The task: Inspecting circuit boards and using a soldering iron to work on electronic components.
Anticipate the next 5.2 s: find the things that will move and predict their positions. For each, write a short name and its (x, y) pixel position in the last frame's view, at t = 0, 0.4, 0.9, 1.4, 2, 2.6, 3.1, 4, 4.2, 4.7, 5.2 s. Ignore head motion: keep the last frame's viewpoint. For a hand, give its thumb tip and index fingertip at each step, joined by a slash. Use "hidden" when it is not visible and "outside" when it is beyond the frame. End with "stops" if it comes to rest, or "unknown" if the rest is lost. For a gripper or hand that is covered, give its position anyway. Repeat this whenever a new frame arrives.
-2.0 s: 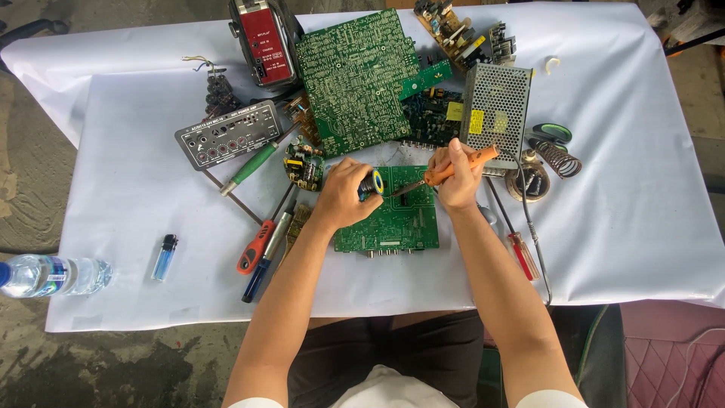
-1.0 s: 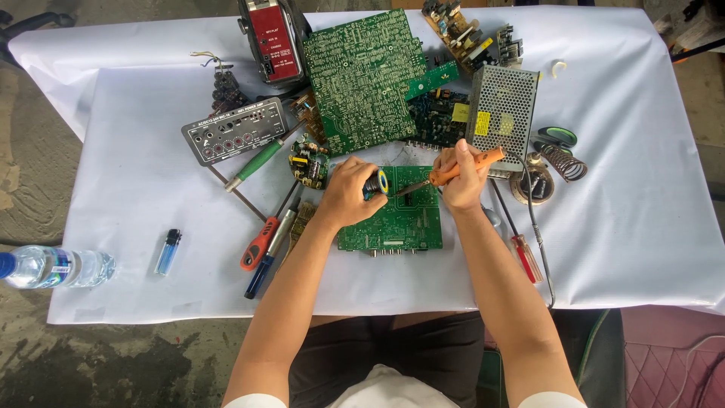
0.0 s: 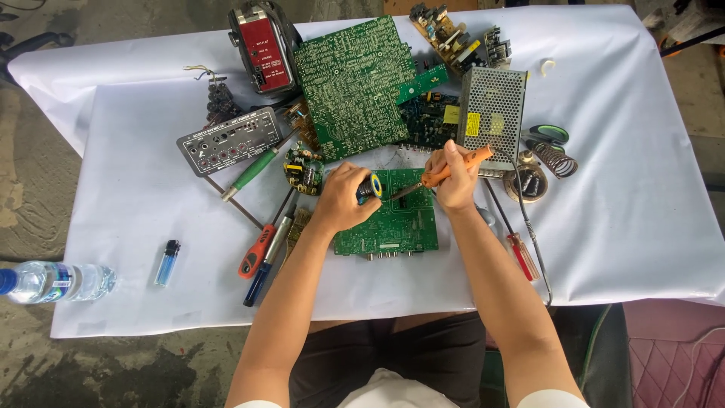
orange-handled soldering iron: (444, 173) (441, 175) (437, 176) (438, 176) (439, 175) (433, 176) stops
right hand: (449, 143)/(437, 175) (447, 144)/(434, 175) (443, 148)/(431, 178) (445, 147)/(431, 177) (444, 148)/(431, 179) (441, 147)/(427, 177) stops

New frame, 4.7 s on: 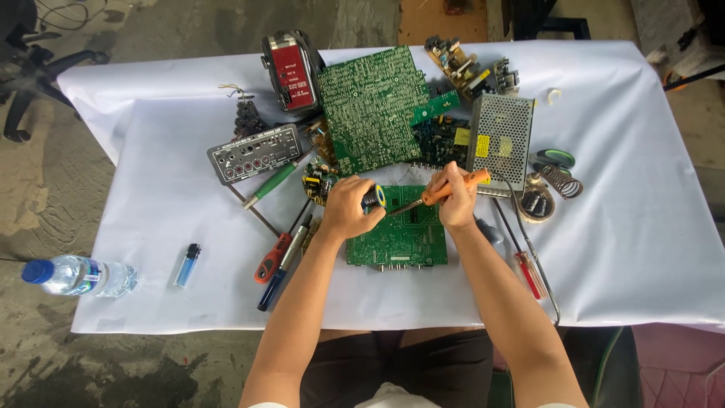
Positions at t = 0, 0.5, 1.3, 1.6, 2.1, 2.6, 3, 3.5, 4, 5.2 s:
orange-handled soldering iron: (442, 194) (443, 192) (442, 192) (442, 193) (457, 188) (453, 192) stops
solder wire spool with yellow and blue end: (374, 198) (374, 198) (376, 200) (376, 200) (382, 205) (384, 211) (383, 210) (383, 210) (385, 210) (378, 203)
left hand: (380, 207)/(374, 195) (380, 209)/(376, 197) (382, 211)/(379, 196) (383, 210)/(379, 196) (389, 215)/(386, 199) (392, 221)/(386, 211) (392, 221)/(386, 211) (390, 221)/(387, 210) (390, 221)/(386, 209) (384, 212)/(380, 198)
right hand: (453, 164)/(437, 191) (454, 163)/(436, 190) (454, 163)/(437, 190) (454, 163)/(437, 189) (473, 157)/(451, 187) (464, 160)/(446, 193) (458, 161)/(442, 195) (458, 160)/(441, 194) (459, 161)/(442, 193) (467, 162)/(446, 195)

